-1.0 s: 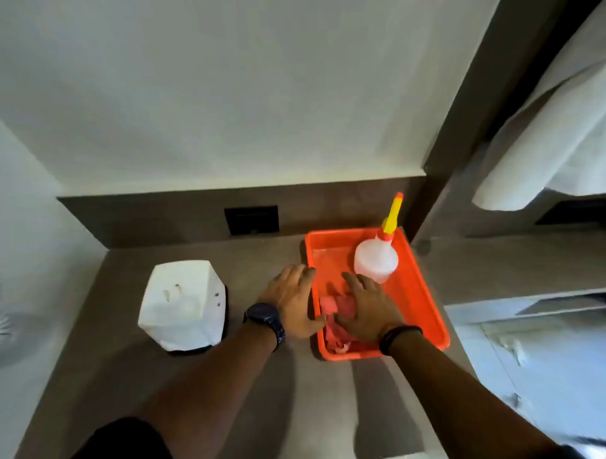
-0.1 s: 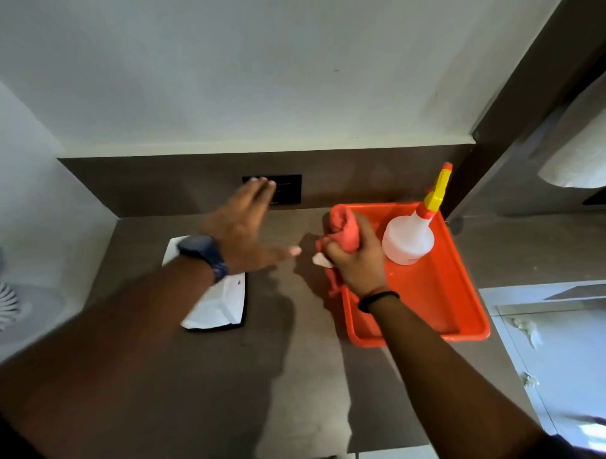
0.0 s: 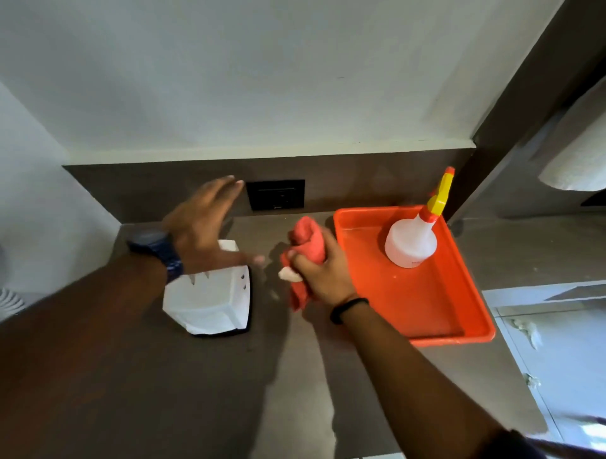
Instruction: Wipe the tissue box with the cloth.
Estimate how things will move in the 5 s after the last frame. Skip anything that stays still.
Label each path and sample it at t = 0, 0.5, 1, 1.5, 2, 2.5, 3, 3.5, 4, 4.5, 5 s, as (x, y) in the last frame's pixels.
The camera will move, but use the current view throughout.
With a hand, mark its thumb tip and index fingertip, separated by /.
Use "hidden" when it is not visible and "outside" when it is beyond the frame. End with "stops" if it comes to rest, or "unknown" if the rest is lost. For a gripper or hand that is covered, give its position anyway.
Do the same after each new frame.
red cloth: (304, 254) (245, 285) (248, 281) (248, 283) (247, 276) (243, 274) (246, 278) (248, 280) (251, 283) (191, 266) (194, 258)
white tissue box: (210, 292) (201, 289) (200, 290) (200, 292) (201, 293) (200, 293) (202, 292) (202, 291) (199, 291) (181, 296) (180, 297)
left hand: (264, 258)/(240, 183) (220, 319)/(221, 238) (216, 320)/(222, 241) (216, 322)/(222, 237) (220, 319)/(222, 245) (217, 318)/(222, 240) (219, 315)/(222, 239) (222, 315)/(223, 236) (221, 320)/(210, 227) (199, 309)/(153, 224) (203, 315)/(161, 222)
right hand: (294, 259)/(298, 239) (238, 266)/(239, 259) (239, 262)/(240, 257) (240, 267)/(240, 260) (241, 261)/(233, 263) (238, 264)/(228, 268) (233, 260)/(234, 256) (236, 268)/(237, 260) (240, 262)/(238, 263) (166, 279)/(177, 261) (174, 274)/(181, 255)

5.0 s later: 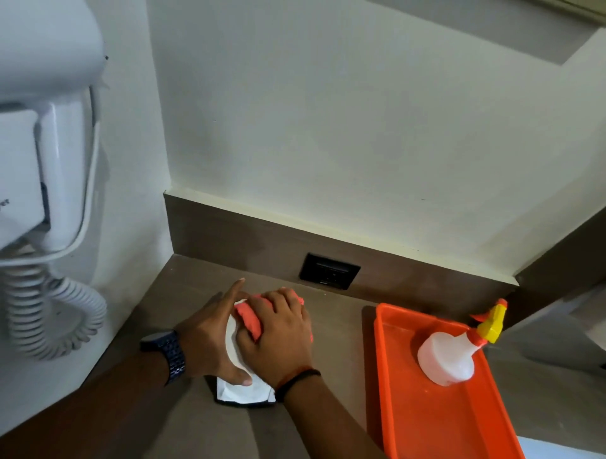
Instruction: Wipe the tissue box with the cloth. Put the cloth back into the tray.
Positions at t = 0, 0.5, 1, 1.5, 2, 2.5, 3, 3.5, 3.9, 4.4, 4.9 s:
red cloth: (260, 315) (257, 329) (344, 351) (335, 366) (282, 370) (283, 361) (287, 352) (282, 359) (291, 326) (288, 333) (367, 351)
white tissue box: (245, 354) (247, 352) (262, 356) (256, 351) (252, 351) (250, 350) (250, 350) (251, 351) (250, 349) (251, 351) (253, 353)
left hand: (250, 378)/(244, 272) (256, 379)/(243, 283) (269, 387)/(276, 297) (257, 397)/(273, 291) (260, 385)/(275, 295) (259, 387)/(273, 297) (259, 386)/(273, 295) (258, 388)/(274, 295) (256, 386)/(271, 297) (258, 385)/(273, 297) (261, 397)/(277, 294)
right hand: (240, 326)/(247, 308) (238, 343)/(241, 325) (346, 330)/(346, 321) (338, 349)/(341, 340) (283, 343)/(271, 342) (280, 338)/(271, 336) (284, 332)/(275, 329) (280, 344)/(275, 333) (290, 313)/(283, 312) (287, 310)/(279, 312) (393, 323)/(379, 319)

